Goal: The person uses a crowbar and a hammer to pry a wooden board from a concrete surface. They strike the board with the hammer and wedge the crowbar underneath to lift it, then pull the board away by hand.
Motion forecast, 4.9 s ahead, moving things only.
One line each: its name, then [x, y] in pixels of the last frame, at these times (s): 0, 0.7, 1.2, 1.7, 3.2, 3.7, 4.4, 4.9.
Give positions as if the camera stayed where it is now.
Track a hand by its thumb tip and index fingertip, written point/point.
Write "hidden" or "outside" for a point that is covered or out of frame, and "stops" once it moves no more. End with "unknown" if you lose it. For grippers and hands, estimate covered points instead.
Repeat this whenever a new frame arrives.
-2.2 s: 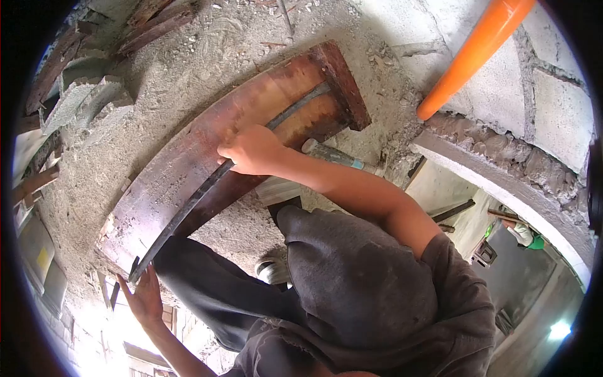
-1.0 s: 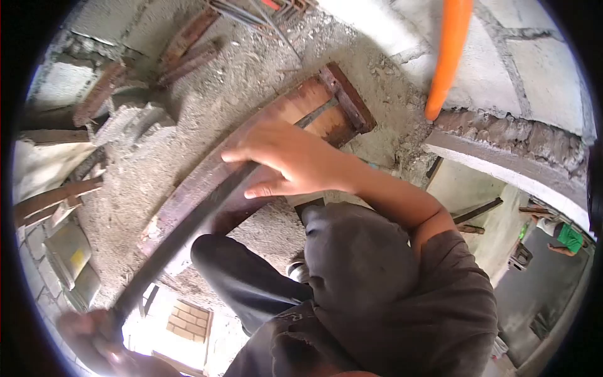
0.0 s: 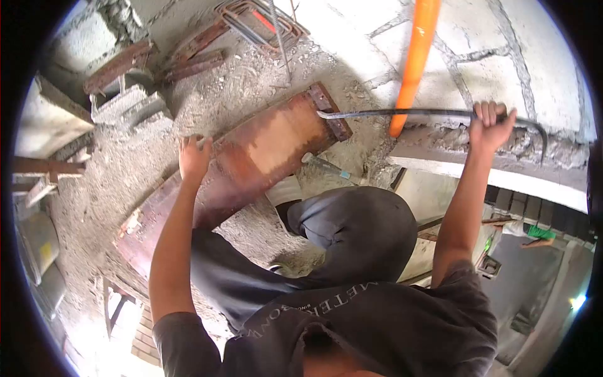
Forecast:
dark steel crowbar: [443, 113] [185, 206] [253, 207] [295, 144] [262, 212] [254, 219] [222, 235] [212, 234]
short dark red wooden block: [330, 111] [330, 111] [330, 111] [330, 111] [347, 112] [314, 118] [207, 107] [207, 107]
left hand: [211, 137]/[201, 135] [102, 264]/[130, 279] [180, 269]/[204, 271] [200, 142]/[231, 160] [147, 253]/[164, 267] [157, 263]/[172, 273] [158, 260]/[174, 265] [165, 260]/[172, 254]
right hand: [512, 106]/[499, 116] [206, 217]/[207, 197] [274, 187]/[280, 179] [322, 152]/[329, 146] [347, 97]/[351, 100] [307, 98]/[302, 111] [216, 167]/[218, 162] [257, 212]/[272, 212]

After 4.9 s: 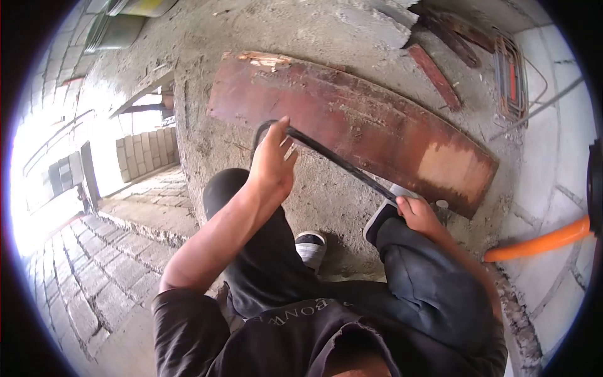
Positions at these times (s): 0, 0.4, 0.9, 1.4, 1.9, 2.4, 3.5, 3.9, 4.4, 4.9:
dark steel crowbar: [341, 162] [326, 186] [342, 195] [358, 201] [328, 176] [342, 172] stops
claw hammer with blue grip: [443, 212] [443, 212] [443, 212] [443, 212] [443, 229] [447, 228] [439, 161] [448, 150] [434, 153] [463, 199]
wide reddish plywood board: [353, 123] [353, 123] [353, 123] [353, 123] [353, 123] [353, 123] [357, 136] [359, 136] [360, 135] [367, 135]
left hand: [282, 124]/[286, 128] [300, 126]/[313, 126] [314, 117]/[321, 117] [337, 200]/[324, 193] [312, 203]/[303, 187] [435, 230]/[423, 213] [407, 90]/[388, 95] stops
right hand: [399, 198]/[402, 210] [339, 196]/[349, 198] [356, 211]/[356, 196] [369, 202]/[368, 194] [442, 235]/[453, 233] [437, 232]/[446, 221] [440, 159]/[434, 172] [444, 151]/[439, 159] [441, 149]/[434, 159] [471, 196]/[456, 209]

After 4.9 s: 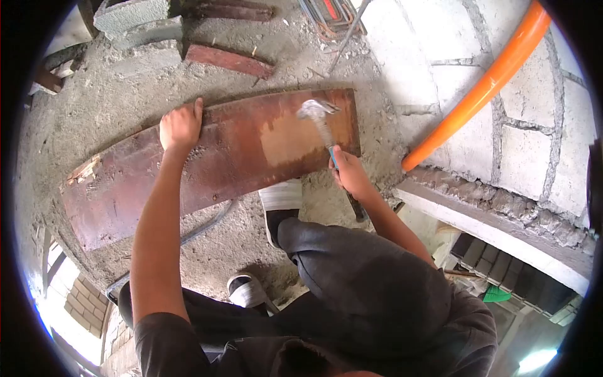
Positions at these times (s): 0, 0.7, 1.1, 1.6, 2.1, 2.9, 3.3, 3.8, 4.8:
claw hammer with blue grip: [332, 153] [360, 134] [358, 135] [348, 136] [356, 140] [359, 203] [357, 197] [363, 203] [321, 195]
wide reddish plywood board: [215, 156] [212, 157] [212, 156] [208, 157] [208, 157] [215, 151] [215, 150] [213, 155] [203, 159]
left hand: [201, 100]/[188, 117] [202, 100]/[190, 115] [201, 100]/[189, 116] [201, 101]/[189, 117] [201, 100]/[188, 115] [203, 100]/[188, 113] [202, 101]/[189, 111] [202, 103]/[189, 113] [191, 102]/[184, 102]
right hand: [335, 148]/[331, 169] [368, 126]/[351, 145] [367, 128]/[348, 145] [358, 127]/[342, 146] [363, 131]/[348, 150] [360, 210]/[353, 222] [357, 203]/[357, 206] [355, 207]/[353, 211] [326, 199]/[328, 210]

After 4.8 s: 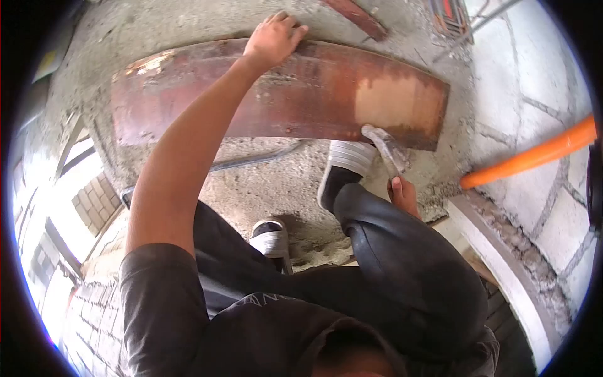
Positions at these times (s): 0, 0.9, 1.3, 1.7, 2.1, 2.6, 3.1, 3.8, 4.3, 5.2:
claw hammer with blue grip: [393, 172] [268, 41] [286, 74] [300, 69] [313, 74] [293, 69] [295, 68] [286, 76] [278, 76] [163, 72]
wide reddish plywood board: [281, 94] [226, 99] [228, 95] [237, 90] [246, 91] [245, 93] [242, 92] [235, 98] [223, 101] [223, 101]
left hand: [302, 28]/[292, 26] [97, 130]/[98, 131] [115, 137]/[114, 140] [112, 124]/[116, 130] [121, 127]/[121, 132] [132, 125]/[130, 133] [132, 124]/[131, 132] [133, 124]/[131, 133] [133, 124]/[130, 131] [133, 113]/[127, 125]
right hand: [398, 177]/[392, 189] [269, 40]/[291, 78] [286, 63]/[298, 90] [298, 57]/[307, 84] [311, 66]/[322, 91] [292, 61]/[302, 88] [292, 58]/[301, 87] [285, 64]/[293, 88] [274, 65]/[285, 91] [146, 72]/[171, 76]

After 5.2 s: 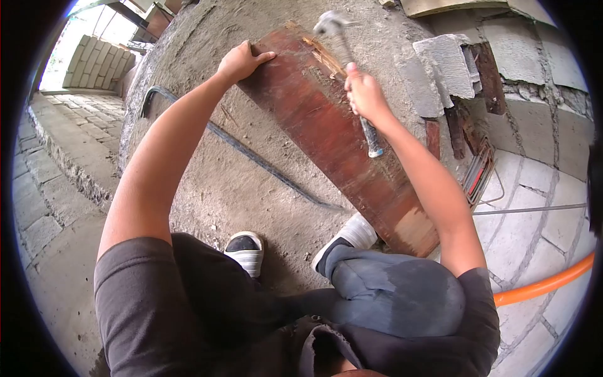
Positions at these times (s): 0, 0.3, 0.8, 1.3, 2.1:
claw hammer with blue grip: [354, 80] [357, 70] [342, 82] [353, 76] [337, 222]
wide reddish plywood board: [337, 137] [330, 133] [326, 128] [330, 124] [357, 142]
left hand: [276, 56]/[248, 52] [274, 56]/[246, 55] [273, 57]/[246, 56] [273, 57]/[245, 56] [243, 31]/[237, 28]
right hand: [351, 64]/[350, 88] [351, 58]/[342, 83] [339, 67]/[339, 90] [347, 65]/[340, 91] [335, 231]/[346, 225]

